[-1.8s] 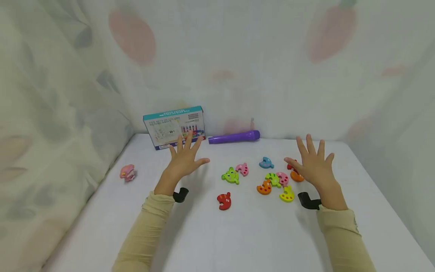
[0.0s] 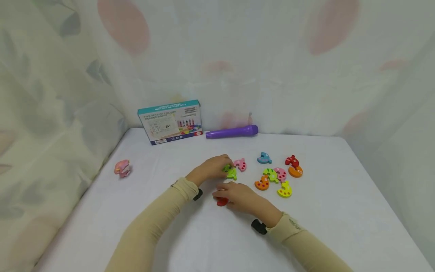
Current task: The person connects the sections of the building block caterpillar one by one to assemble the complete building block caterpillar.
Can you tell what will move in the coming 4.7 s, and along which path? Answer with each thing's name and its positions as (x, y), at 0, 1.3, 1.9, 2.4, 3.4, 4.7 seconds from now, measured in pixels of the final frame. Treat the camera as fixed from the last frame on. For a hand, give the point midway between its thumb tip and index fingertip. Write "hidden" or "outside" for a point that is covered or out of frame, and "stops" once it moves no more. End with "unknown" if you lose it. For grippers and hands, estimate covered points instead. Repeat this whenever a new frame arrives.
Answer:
red caterpillar body block: (222, 199) (232, 181) stops
orange dotted caterpillar body block: (262, 184) (262, 184) (262, 184) (262, 184) (254, 185) (239, 184)
right hand: (215, 202) (227, 182) (225, 180) (227, 184) (248, 185) (234, 185)

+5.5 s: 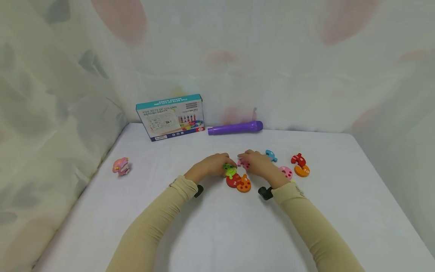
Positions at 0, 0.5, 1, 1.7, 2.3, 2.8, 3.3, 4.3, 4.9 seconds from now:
pink caterpillar body block: (244, 162) (246, 165) (247, 173) stops
green caterpillar body block: (276, 173) (276, 173) (276, 173) (276, 173) (276, 173) (276, 173) (269, 172) (248, 166) (252, 166)
right hand: (237, 164) (240, 167) (240, 175) (240, 177) (261, 172) (270, 175) (262, 173) (243, 169) (262, 168)

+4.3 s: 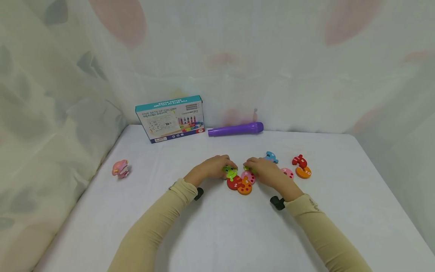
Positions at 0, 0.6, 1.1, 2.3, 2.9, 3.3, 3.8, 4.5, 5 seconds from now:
pink caterpillar body block: (288, 174) (287, 174) (286, 174) (261, 171) (263, 172) (263, 174) stops
yellow caterpillar body block: (295, 193) (295, 193) (295, 193) (295, 193) (295, 193) (295, 193) (293, 192) (282, 187) (282, 192)
right hand: (244, 171) (263, 169) (278, 177) (253, 172) (257, 171) (286, 173) (284, 195) (271, 188) (256, 175)

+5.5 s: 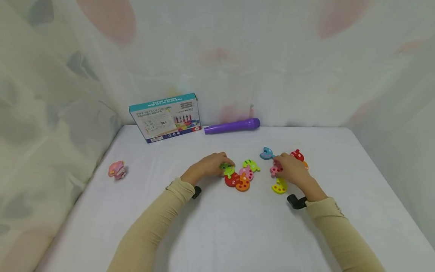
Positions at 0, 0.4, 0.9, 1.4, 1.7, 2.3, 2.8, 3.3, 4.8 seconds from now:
pink caterpillar body block: (276, 169) (278, 168) (285, 163) stops
blue caterpillar body block: (266, 154) (266, 154) (265, 154) (263, 161) (261, 169) stops
yellow caterpillar body block: (279, 187) (279, 187) (279, 187) (279, 187) (279, 187) (279, 187) (279, 187) (278, 186) (270, 174)
right hand: (270, 169) (272, 165) (261, 154) (257, 162) (255, 169) (254, 171) (266, 176) (272, 187) (262, 174)

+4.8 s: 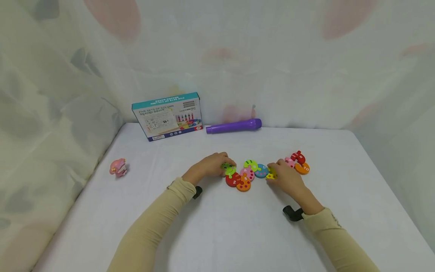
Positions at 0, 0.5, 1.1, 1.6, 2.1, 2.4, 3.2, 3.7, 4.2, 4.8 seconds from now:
red caterpillar body block: (298, 157) (298, 157) (298, 157) (298, 157) (298, 157) (297, 156) (296, 152) (278, 157) (272, 162) (272, 164)
right hand: (264, 175) (264, 175) (264, 176) (263, 177) (287, 154) (295, 154) (291, 155) (273, 158) (267, 163) (267, 164)

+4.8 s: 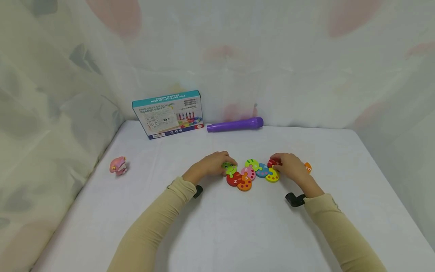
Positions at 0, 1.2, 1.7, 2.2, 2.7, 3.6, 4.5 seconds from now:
pink caterpillar body block: hidden (288, 162) (285, 158) (279, 158) stops
orange caterpillar tail block: (308, 167) hidden hidden hidden hidden (303, 167) (292, 163)
right hand: (268, 163) (283, 164) (281, 159) (272, 157) (272, 160) (298, 167) (283, 164)

